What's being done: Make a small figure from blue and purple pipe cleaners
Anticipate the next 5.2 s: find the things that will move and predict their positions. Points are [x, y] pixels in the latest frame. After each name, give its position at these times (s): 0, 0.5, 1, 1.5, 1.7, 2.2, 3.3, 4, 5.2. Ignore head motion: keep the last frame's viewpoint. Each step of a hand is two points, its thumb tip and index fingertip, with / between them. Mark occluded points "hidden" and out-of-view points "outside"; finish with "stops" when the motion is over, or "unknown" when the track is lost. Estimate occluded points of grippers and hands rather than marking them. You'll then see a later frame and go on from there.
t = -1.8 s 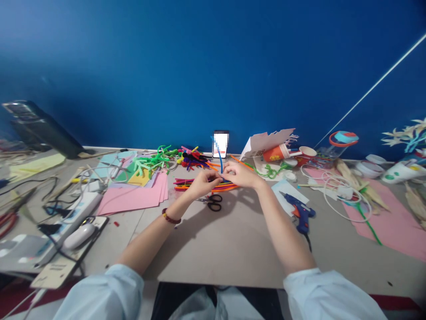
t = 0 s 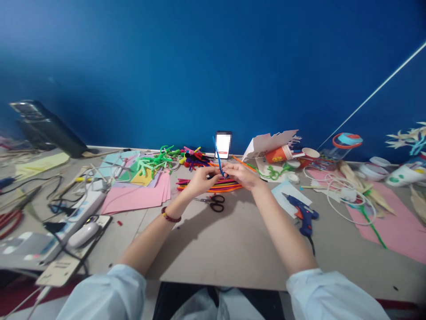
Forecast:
right hand: [223, 170]/[226, 177] [228, 157]/[226, 161] [226, 163]/[224, 165] [224, 160]/[225, 164] [222, 160]/[224, 168] [222, 161]/[223, 171] [224, 159]/[227, 168] [223, 160]/[225, 169] [223, 160]/[222, 169]

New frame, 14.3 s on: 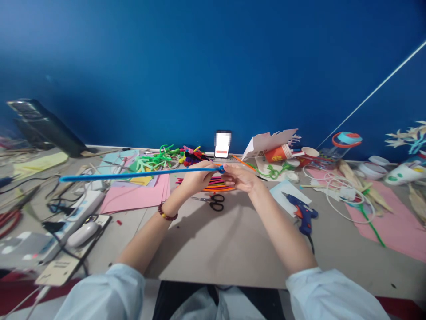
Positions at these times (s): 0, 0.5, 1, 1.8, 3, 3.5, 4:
right hand: [223, 165]/[225, 170] [222, 168]/[226, 174] [226, 162]/[225, 170] [225, 164]/[224, 169] [228, 156]/[225, 162] [224, 161]/[223, 163] [222, 163]/[222, 164]

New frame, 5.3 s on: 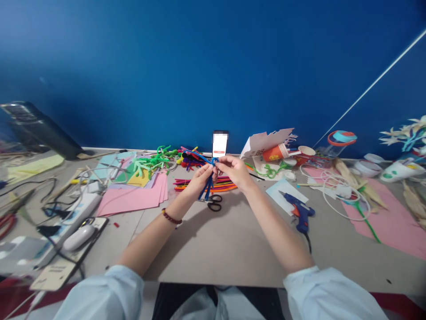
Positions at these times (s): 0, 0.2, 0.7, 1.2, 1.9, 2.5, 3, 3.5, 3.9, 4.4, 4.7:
left hand: [215, 166]/[215, 175] [215, 167]/[215, 175] [217, 168]/[217, 176] [215, 168]/[214, 176] [214, 170]/[216, 171] [212, 169]/[215, 166] [211, 168]/[215, 166] [217, 171]/[220, 175] [217, 170]/[219, 174] [214, 169]/[216, 175] [214, 167]/[215, 174]
right hand: [215, 163]/[216, 164] [217, 162]/[217, 164] [215, 166]/[220, 165] [214, 169]/[215, 163] [214, 170]/[212, 164] [212, 173]/[211, 163] [216, 168]/[212, 163] [220, 163]/[218, 166] [222, 160]/[217, 160] [218, 165]/[218, 163] [218, 164]/[217, 165]

